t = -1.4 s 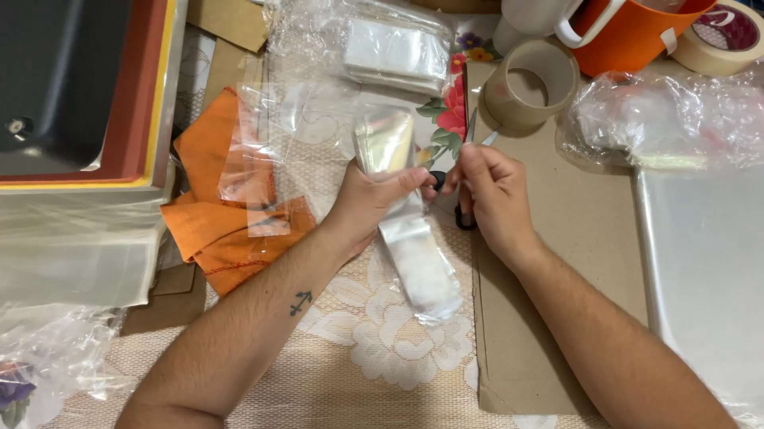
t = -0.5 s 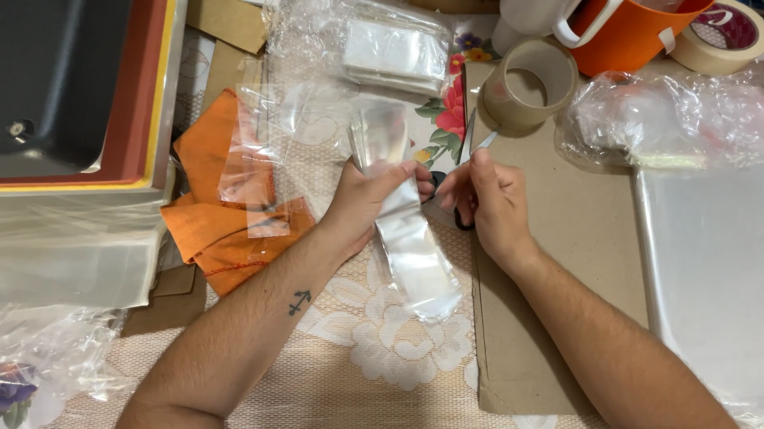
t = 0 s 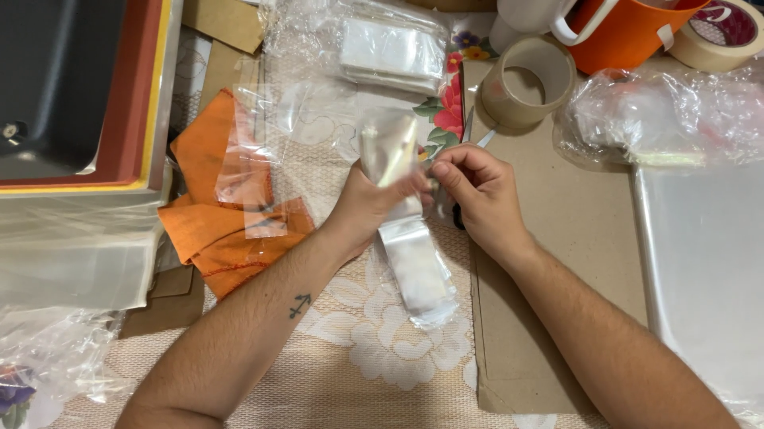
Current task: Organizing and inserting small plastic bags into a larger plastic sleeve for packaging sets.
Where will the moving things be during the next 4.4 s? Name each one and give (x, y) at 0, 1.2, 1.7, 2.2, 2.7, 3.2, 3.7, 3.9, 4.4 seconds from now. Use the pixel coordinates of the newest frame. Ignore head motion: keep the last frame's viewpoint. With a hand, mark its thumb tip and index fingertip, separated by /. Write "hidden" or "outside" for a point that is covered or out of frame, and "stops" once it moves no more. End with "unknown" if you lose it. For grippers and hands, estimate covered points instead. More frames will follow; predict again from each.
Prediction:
left hand: (432, 179)/(421, 156) (404, 167)/(410, 150) (441, 201)/(430, 166) (386, 136)/(407, 143) (433, 185)/(422, 159) (400, 153)/(408, 148) (436, 196)/(421, 162) (440, 199)/(423, 160) (400, 161)/(406, 145)
right hand: (436, 161)/(435, 170) (433, 199)/(420, 241) (414, 175)/(427, 178) (435, 194)/(461, 243) (423, 172)/(435, 155) (454, 183)/(434, 237) (412, 173)/(421, 169) (429, 164)/(429, 177) (412, 223)/(410, 238)

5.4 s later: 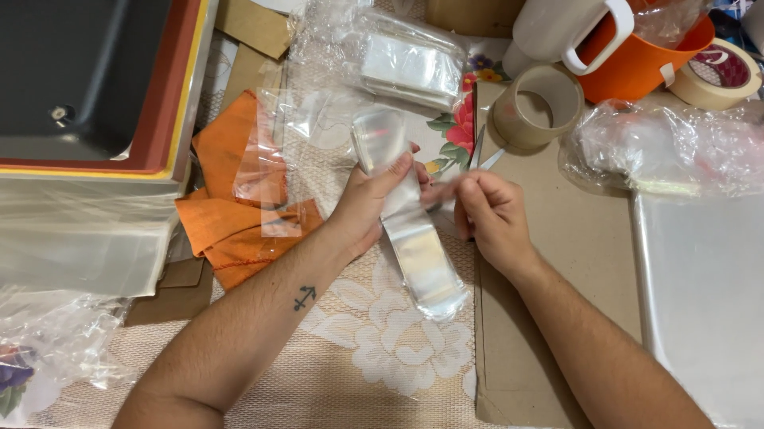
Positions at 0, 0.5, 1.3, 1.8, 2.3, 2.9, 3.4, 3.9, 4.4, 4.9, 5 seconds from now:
stack of small clear plastic bags: (403, 212) (402, 206) (416, 231) (409, 216) (418, 227) (407, 212) (412, 218) (413, 221) (409, 218) (412, 221) (414, 223)
left hand: (410, 152)/(416, 151) (402, 149)/(411, 146) (451, 208)/(441, 175) (419, 166)/(425, 153) (453, 204)/(442, 168) (423, 163)/(419, 151) (444, 182)/(431, 161) (445, 188)/(432, 163) (409, 148)/(427, 155) (438, 183)/(430, 166) (449, 189)/(435, 165)
right hand: (460, 175)/(439, 195) (418, 219)/(411, 210) (443, 176)/(443, 178) (468, 181)/(434, 225) (441, 177)/(442, 177) (482, 160)/(442, 208) (444, 173)/(450, 172) (439, 172)/(447, 165) (458, 167)/(443, 182) (464, 167)/(464, 177) (445, 176)/(455, 172)

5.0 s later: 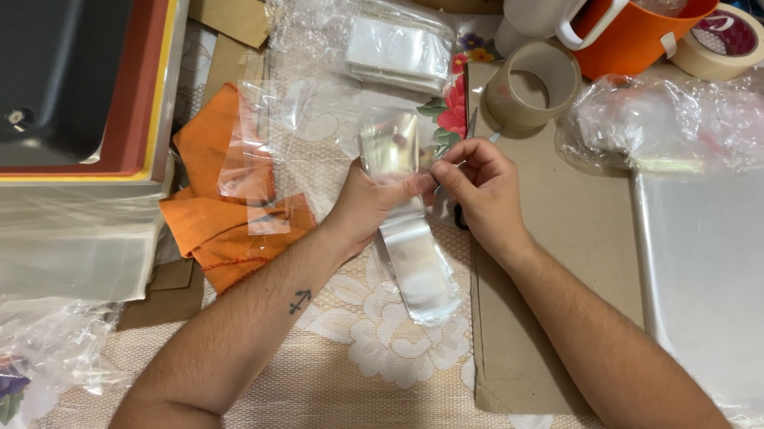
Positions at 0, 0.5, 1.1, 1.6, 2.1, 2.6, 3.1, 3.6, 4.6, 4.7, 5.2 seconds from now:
stack of small clear plastic bags: (403, 214) (399, 209) (403, 214) (401, 213) (398, 211) (405, 218) (398, 211) (404, 216) (400, 212) (394, 203) (401, 194)
left hand: (437, 177)/(424, 153) (413, 155)/(415, 147) (440, 183)/(426, 155) (431, 174)/(419, 151) (394, 141)/(412, 145) (441, 193)/(426, 155) (403, 155)/(411, 144) (441, 189)/(425, 154) (402, 158)/(406, 147) (382, 131)/(400, 133) (411, 155)/(432, 139)
right hand: (433, 164)/(444, 159) (447, 150)/(433, 180) (434, 160)/(434, 173) (431, 163)/(441, 155) (448, 160)/(431, 205) (415, 169)/(428, 168) (464, 163)/(462, 236) (423, 161)/(430, 167) (461, 156)/(439, 184) (467, 173)/(424, 206) (386, 228)/(415, 169)

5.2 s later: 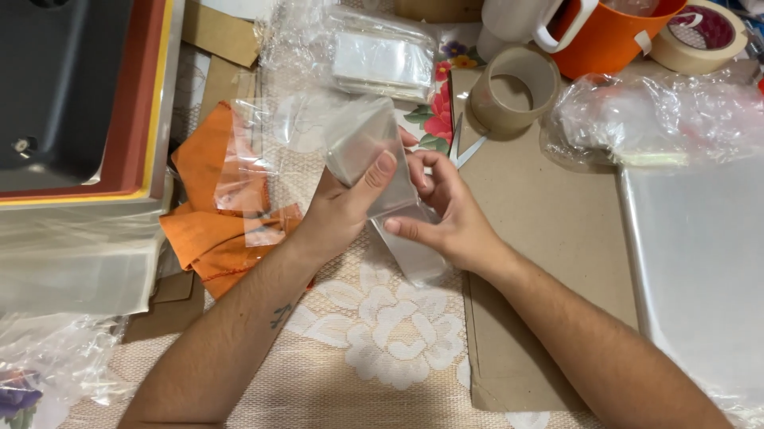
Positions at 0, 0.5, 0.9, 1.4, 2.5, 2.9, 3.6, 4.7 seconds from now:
stack of small clear plastic bags: (389, 197) (379, 193) (372, 203) (374, 205) (395, 223) (389, 214) stops
left hand: (393, 159)/(414, 143) (372, 133)/(392, 123) (367, 135)/(380, 122) (369, 143)/(376, 129) (431, 199)/(414, 162) (406, 163)/(397, 150) (414, 166)/(397, 152) (405, 164)/(401, 155)
right hand: (378, 230)/(404, 173) (390, 207)/(380, 197) (374, 223)/(370, 209) (380, 220)/(372, 216) (414, 171)/(425, 177) (432, 159)/(416, 162) (412, 176)/(431, 148) (467, 148)/(445, 215)

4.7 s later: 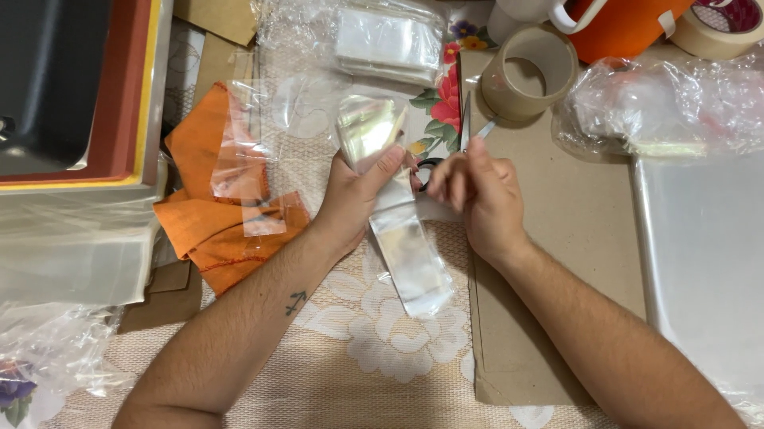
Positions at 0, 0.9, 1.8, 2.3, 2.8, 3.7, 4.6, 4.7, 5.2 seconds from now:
left hand: (412, 152)/(407, 142) (410, 149)/(399, 131) (392, 146)/(397, 135) (429, 182)/(415, 151) (401, 142)/(401, 149) (406, 160)/(402, 150) (415, 161)/(408, 156) (421, 169)/(404, 147) (406, 149)/(403, 140)
right hand: (478, 135)/(452, 206) (476, 140)/(419, 157) (462, 146)/(442, 185) (411, 162)/(422, 166) (452, 142)/(414, 158) (488, 140)/(449, 212) (474, 146)/(451, 217) (447, 145)/(436, 172) (441, 145)/(429, 162)

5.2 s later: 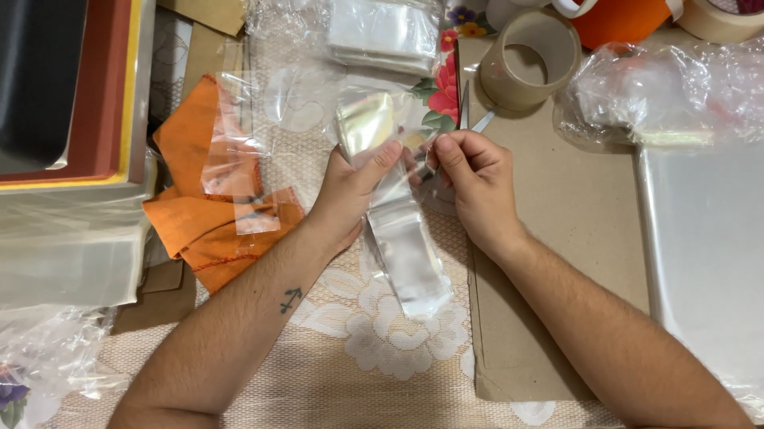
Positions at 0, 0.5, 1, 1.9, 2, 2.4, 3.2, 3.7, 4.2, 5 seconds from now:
left hand: (403, 140)/(400, 131) (398, 145)/(399, 137) (397, 138)/(402, 131) (415, 150)/(406, 133) (393, 141)/(396, 132) (401, 154)/(400, 139) (397, 143)/(394, 133) (422, 174)/(406, 147) (399, 147)/(395, 133) (405, 143)/(398, 130)
right hand: (439, 135)/(427, 154) (406, 201)/(422, 230) (430, 140)/(420, 157) (421, 140)/(417, 151) (444, 134)/(422, 184) (437, 135)/(430, 174) (435, 132)/(421, 156) (420, 148)/(425, 152) (411, 169)/(418, 226) (432, 140)/(422, 148)

